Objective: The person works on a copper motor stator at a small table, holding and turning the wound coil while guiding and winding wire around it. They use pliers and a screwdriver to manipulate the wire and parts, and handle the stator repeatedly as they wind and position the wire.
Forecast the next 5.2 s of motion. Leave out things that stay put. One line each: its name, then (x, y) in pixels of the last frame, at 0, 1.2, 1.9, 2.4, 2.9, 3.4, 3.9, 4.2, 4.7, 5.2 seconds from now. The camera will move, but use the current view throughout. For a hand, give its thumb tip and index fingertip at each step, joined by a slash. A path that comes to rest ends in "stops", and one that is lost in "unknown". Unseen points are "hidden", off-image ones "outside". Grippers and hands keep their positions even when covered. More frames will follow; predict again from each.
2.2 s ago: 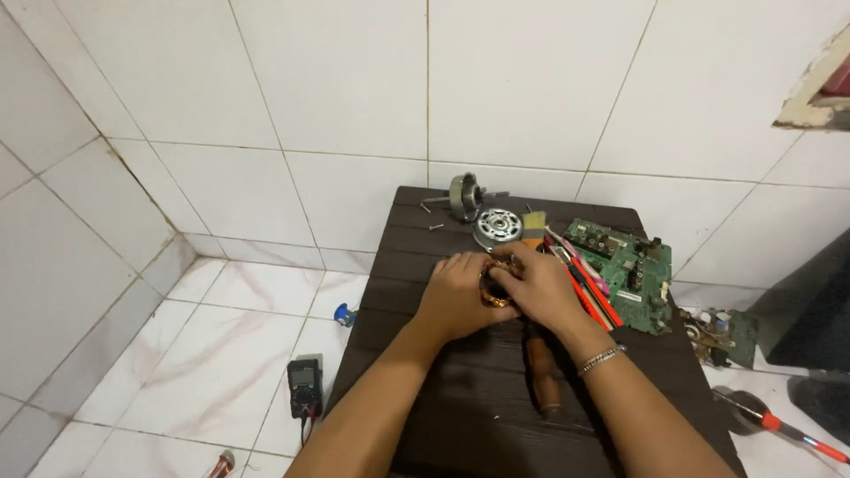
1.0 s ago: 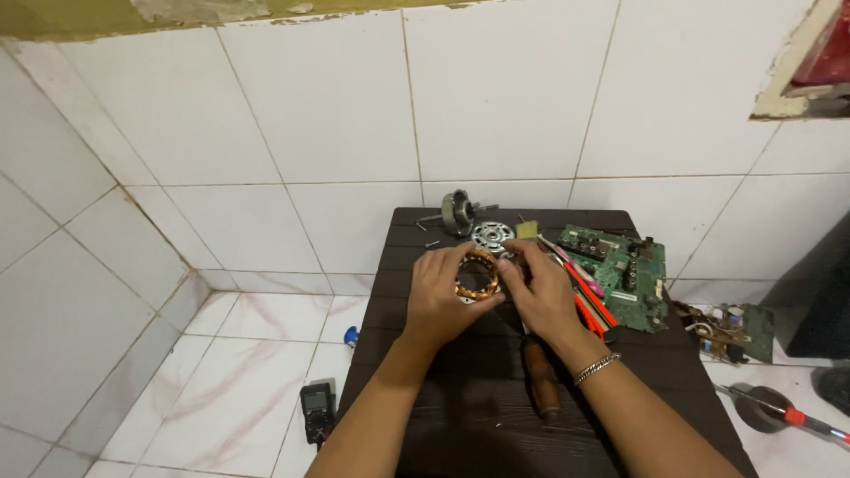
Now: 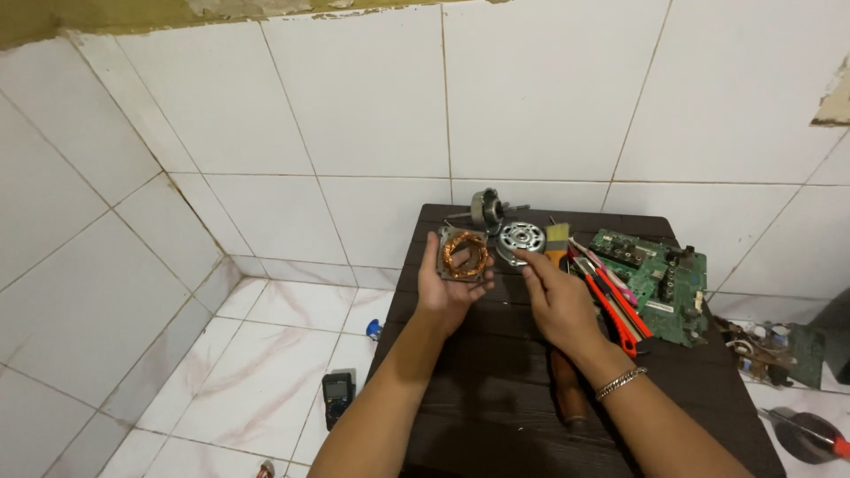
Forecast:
copper-wound motor stator: (464, 255) (482, 264) (481, 261) (484, 264) (488, 261) (492, 277) (501, 276) (492, 282) stops
left hand: (424, 227)/(478, 245) (445, 230)/(499, 247) (443, 226)/(492, 242) (444, 229)/(497, 245) (487, 246)/(484, 246) (516, 290)/(480, 260) (513, 275)/(513, 242) (504, 265)/(500, 260) (482, 251)/(481, 252) (499, 266)/(498, 266)
right hand: (528, 273)/(515, 252) (506, 284)/(508, 274) (503, 290)/(505, 290) (507, 284)/(514, 260) (532, 268)/(531, 257) (520, 272)/(514, 272) (527, 275)/(527, 266) (515, 279)/(512, 276) (521, 286)/(516, 282) (509, 287)/(507, 276)

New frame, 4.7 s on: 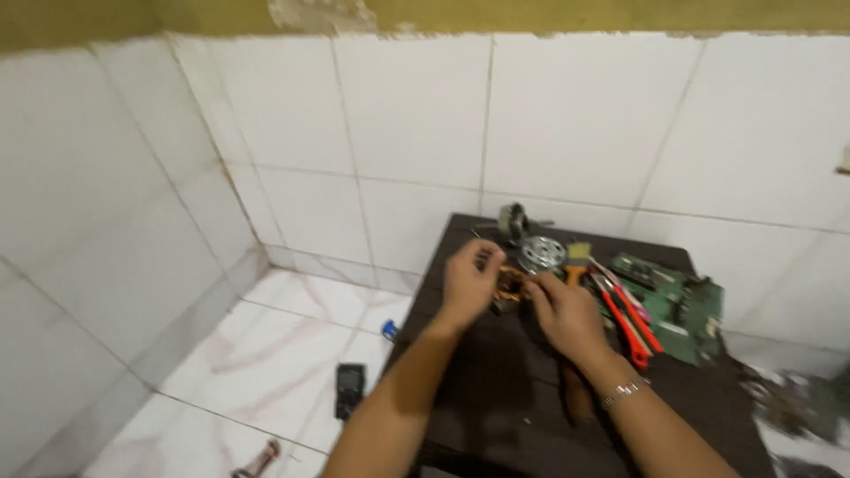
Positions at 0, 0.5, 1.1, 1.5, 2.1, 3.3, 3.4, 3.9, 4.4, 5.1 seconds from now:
left hand: (500, 254)/(499, 255) (514, 270)/(513, 270) (525, 322)/(507, 258) (525, 317)/(503, 249) (528, 307)/(489, 249) (492, 270)/(487, 271) (482, 272)/(483, 269) (491, 263)/(484, 269) (487, 273)/(480, 279) (487, 264)/(476, 281)
right hand: (533, 289)/(529, 286) (522, 288)/(520, 279) (540, 292)/(543, 291) (543, 289)/(541, 293) (547, 286)/(547, 283) (528, 295)/(531, 256) (524, 292)/(526, 253) (524, 291)/(529, 279) (521, 300)/(523, 295) (532, 290)/(535, 288)

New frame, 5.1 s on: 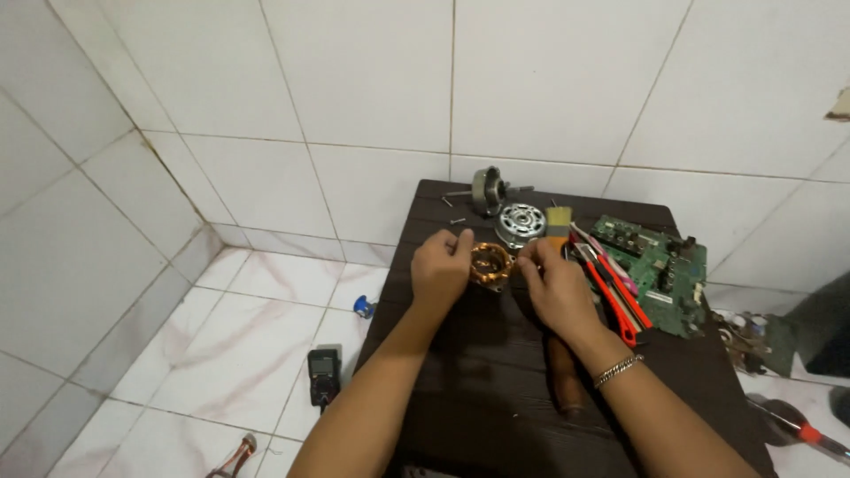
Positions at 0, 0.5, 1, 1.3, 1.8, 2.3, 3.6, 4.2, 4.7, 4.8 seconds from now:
copper-wound motor stator: (489, 266) (489, 268) (487, 259) (485, 260) (485, 243) (495, 243) (463, 253) stops
left hand: (469, 237)/(458, 255) (504, 315)/(490, 234) (517, 287)/(471, 224) (493, 295)/(473, 225) (489, 274)/(471, 203) (494, 256)/(483, 208) (474, 278)/(441, 217) stops
right hand: (522, 265)/(524, 262) (530, 263)/(533, 259) (523, 265)/(526, 263) (524, 267)/(529, 265) (534, 258)/(536, 254) (539, 256)/(540, 251) unknown

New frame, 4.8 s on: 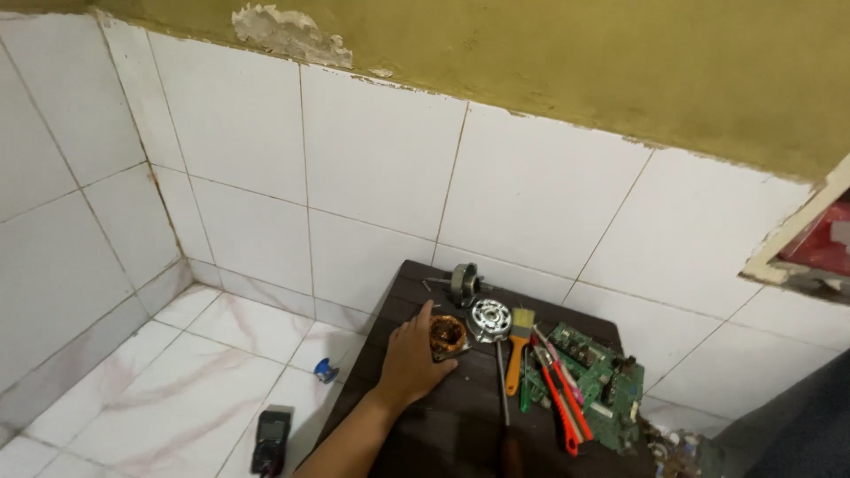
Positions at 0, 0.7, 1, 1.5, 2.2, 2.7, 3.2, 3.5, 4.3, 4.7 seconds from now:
left hand: (452, 363)/(429, 303) (458, 367)/(451, 313) (458, 364)/(450, 310) (462, 366)/(451, 311) (462, 345)/(459, 344) (473, 349)/(467, 344) (474, 350)/(470, 346) (470, 358)/(467, 352) (469, 349)/(468, 333) (464, 352)/(470, 335)
right hand: (675, 270)/(690, 287) (481, 364)/(480, 367) (481, 365)/(477, 367) (481, 368)/(477, 370) (478, 362)/(476, 364) (476, 363)/(475, 364) stops

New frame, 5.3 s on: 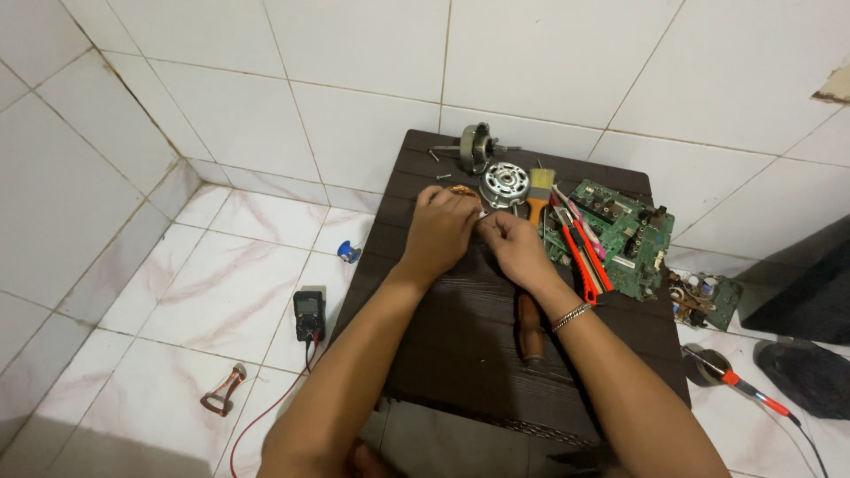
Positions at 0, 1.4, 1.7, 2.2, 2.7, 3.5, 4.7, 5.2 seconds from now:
right hand: (487, 231)/(480, 236) (497, 214)/(485, 210) (494, 215)/(481, 210) (499, 214)/(482, 207) (509, 204)/(488, 211) (482, 227)/(485, 225) (485, 237)/(484, 240) (491, 218)/(487, 225)

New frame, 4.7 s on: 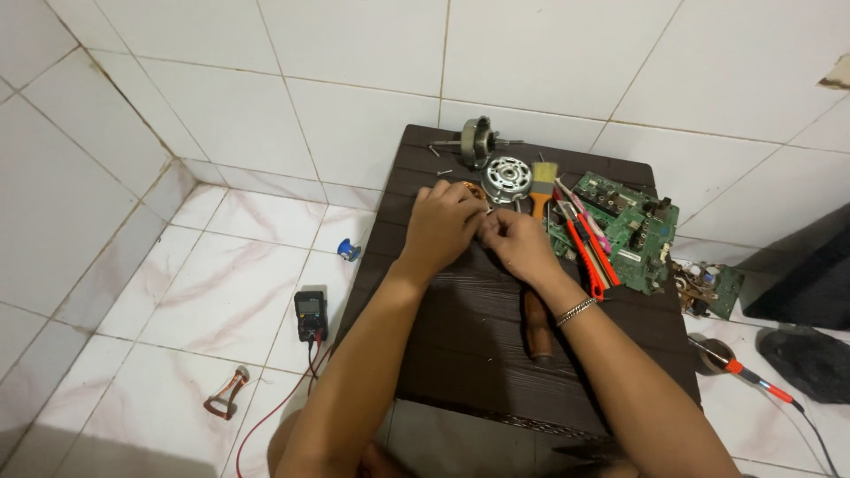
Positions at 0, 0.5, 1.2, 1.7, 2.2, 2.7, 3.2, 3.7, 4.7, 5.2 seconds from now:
left hand: (485, 218)/(482, 209) (481, 215)/(472, 216) (480, 212)/(470, 209) (473, 209)/(469, 210) (472, 210)/(471, 212) (481, 230)/(473, 233) (461, 219)/(465, 214) (464, 217)/(466, 213) (479, 221)/(477, 219) (479, 221)/(482, 211)
right hand: (488, 234)/(487, 236) (493, 214)/(489, 221) (490, 207)/(478, 202) (478, 229)/(481, 210) (480, 219)/(485, 213) (484, 215)/(486, 213) (478, 221)/(490, 219) (484, 224)/(488, 220) (492, 222)/(497, 207) (500, 214)/(496, 203)

